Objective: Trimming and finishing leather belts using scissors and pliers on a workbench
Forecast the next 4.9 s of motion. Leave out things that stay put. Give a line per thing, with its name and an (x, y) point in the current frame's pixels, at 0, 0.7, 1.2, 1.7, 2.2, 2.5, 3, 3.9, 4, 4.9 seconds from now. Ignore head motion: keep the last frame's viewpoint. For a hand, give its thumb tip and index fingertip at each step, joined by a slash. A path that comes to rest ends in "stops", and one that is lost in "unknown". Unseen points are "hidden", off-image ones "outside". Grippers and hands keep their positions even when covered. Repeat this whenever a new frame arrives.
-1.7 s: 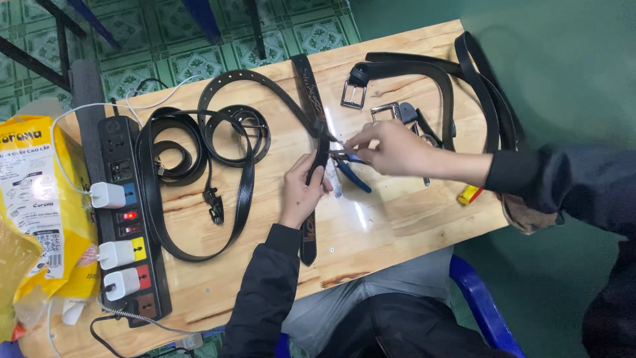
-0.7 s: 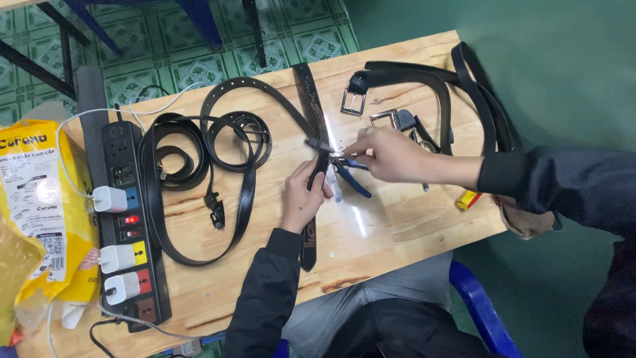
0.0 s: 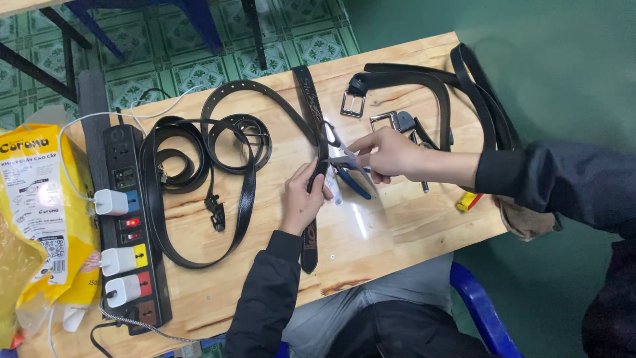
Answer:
right hand: (358, 163)/(348, 154) (364, 160)/(350, 155) (365, 155)/(349, 159) (361, 163)/(348, 155) (359, 165)/(350, 164) (359, 168)/(346, 159) (367, 155)/(360, 158) (363, 164)/(353, 164) (365, 164)/(354, 161) (373, 160)/(370, 159)

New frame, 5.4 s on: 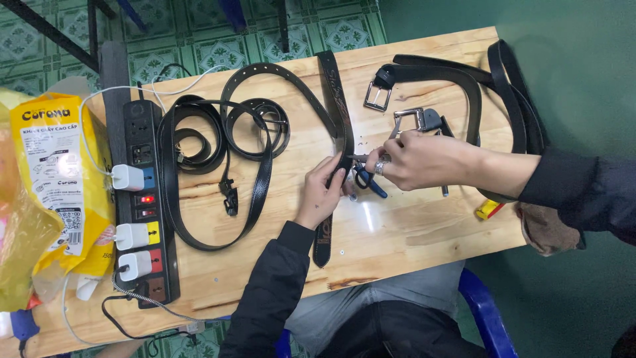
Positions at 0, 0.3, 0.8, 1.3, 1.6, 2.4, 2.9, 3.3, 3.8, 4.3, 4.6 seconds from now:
left hand: (338, 167)/(343, 149) (348, 168)/(358, 157) (344, 170)/(351, 147) (349, 175)/(352, 148) (350, 174)/(353, 147) (352, 175)/(357, 150) (350, 174)/(356, 152) (351, 173)/(353, 146) stops
right hand: (397, 157)/(392, 160) (391, 164)/(377, 159) (395, 154)/(374, 156) (395, 157)/(380, 157) (392, 161)/(379, 153) (393, 163)/(380, 153) (391, 159)/(381, 158) (396, 160)/(390, 166) (390, 165)/(381, 155) (397, 161)/(393, 160) (385, 167)/(372, 159)

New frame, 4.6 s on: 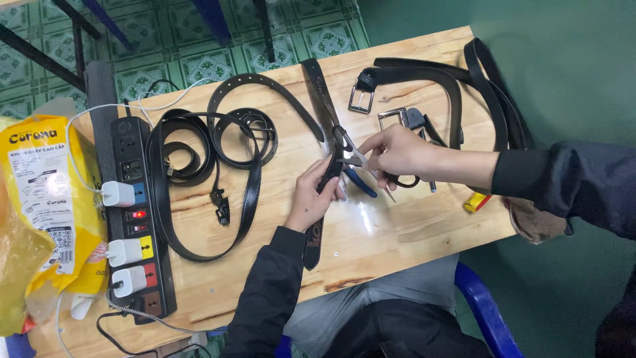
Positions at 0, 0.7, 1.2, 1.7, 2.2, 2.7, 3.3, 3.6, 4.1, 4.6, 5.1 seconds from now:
black leather belt strap with lettering: (338, 157) (338, 159) (338, 155) (346, 155) (332, 156) (330, 150) (328, 142) (328, 138) (328, 141) (342, 141) (352, 142)
black-handled scissors: (362, 160) (356, 163) (371, 163) (371, 164) (406, 161) (377, 140) stops
blue-handled cutting pliers: (358, 177) (358, 177) (358, 177) (358, 177) (358, 177) (358, 177) (358, 177) (358, 177) (364, 173) (375, 156) (374, 159)
left hand: (335, 178)/(336, 150) (337, 178)/(343, 159) (334, 171)/(335, 149) (337, 175)/(343, 159) (333, 170)/(335, 153) (333, 167)/(332, 152) (338, 164)/(331, 154) (338, 157)/(329, 149) (319, 146)/(326, 148) (331, 149)/(342, 150) (344, 159)/(353, 146)
right hand: (367, 169)/(354, 162) (369, 167)/(357, 164) (372, 164)/(364, 153) (387, 171)/(371, 156) (419, 168)/(413, 163) (387, 139)/(382, 141) (391, 138)/(391, 138) (385, 169)/(397, 160) (381, 182)/(387, 166) (384, 159)/(379, 134) (378, 157)/(377, 130)

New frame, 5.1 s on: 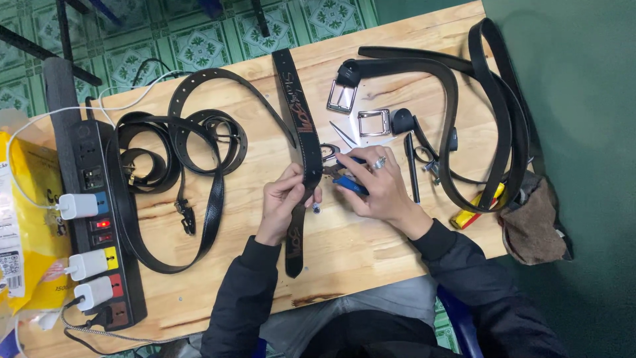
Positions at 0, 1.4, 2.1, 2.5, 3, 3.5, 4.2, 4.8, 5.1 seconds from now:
black leather belt strap with lettering: (312, 165) (307, 164) (313, 164) (314, 164) (314, 165) (294, 163) (299, 163) (307, 167) (309, 167)
left hand: (302, 184)/(313, 169) (298, 178)/(308, 168) (306, 182)/(311, 169) (307, 181)/(314, 167) (307, 180)/(317, 166) (308, 182)/(286, 147) (311, 184)/(304, 177) (317, 183)/(310, 172) (318, 184)/(311, 171)

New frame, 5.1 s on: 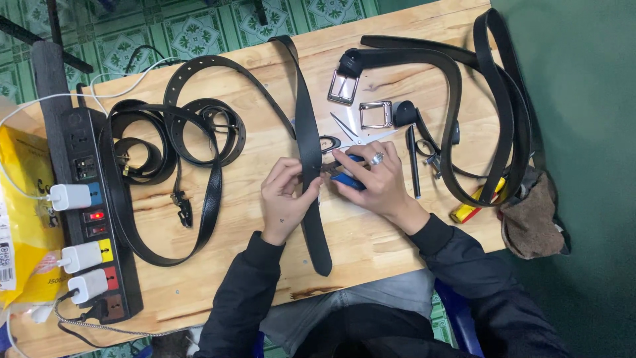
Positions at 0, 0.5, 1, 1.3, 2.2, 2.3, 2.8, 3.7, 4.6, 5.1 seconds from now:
black leather belt strap with lettering: (310, 159) (313, 159) (305, 157) (302, 157) (306, 157) (307, 157) (305, 158) (275, 151) stops
blue-handled cutting pliers: (343, 173) (342, 174) (355, 168) (346, 174) (338, 174) (338, 175) (335, 178) (339, 172) stops
left hand: (319, 177)/(312, 164) (321, 177)/(317, 164) (314, 171)/(310, 158) (313, 171)/(307, 158) (315, 173)/(310, 161) (317, 173)/(310, 162) (315, 174)/(312, 165) (276, 156)/(282, 153) (288, 167)/(282, 146) (286, 167)/(281, 147)
right hand: (334, 175)/(333, 153) (332, 175)/(332, 154) (340, 173)/(339, 150) (334, 175)/(336, 150) (325, 179)/(329, 153) (326, 179)/(328, 155) (327, 183)/(329, 159) (334, 178)/(335, 154) (359, 152)/(366, 141) (362, 151)/(364, 136)

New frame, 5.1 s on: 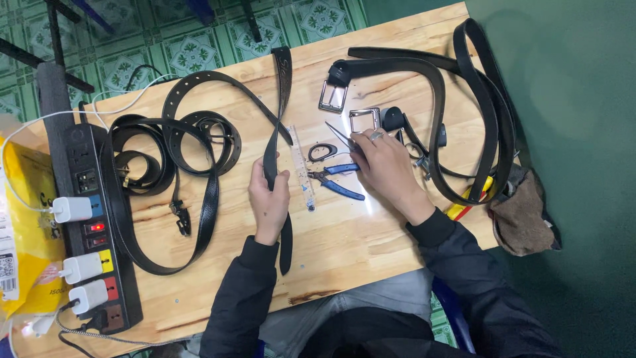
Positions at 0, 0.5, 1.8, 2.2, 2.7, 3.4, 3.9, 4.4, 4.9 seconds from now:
black leather belt strap with lettering: (270, 161) (270, 162) (271, 161) (287, 161) stops
black-handled scissors: (356, 148) (356, 141) (359, 155) (360, 149) (340, 166) (342, 163) (358, 149) (350, 156) (347, 156)
left hand: (279, 173)/(274, 154) (280, 172)/(276, 154) (279, 169)/(283, 153) (296, 168)/(304, 176) stops
right hand: (352, 155)/(353, 141) (362, 142)/(354, 144) (363, 162)/(361, 153) (354, 158)/(354, 139) (339, 173)/(336, 163) (343, 178)/(334, 155) (353, 155)/(351, 142) (347, 166)/(346, 150) (352, 161)/(342, 152)

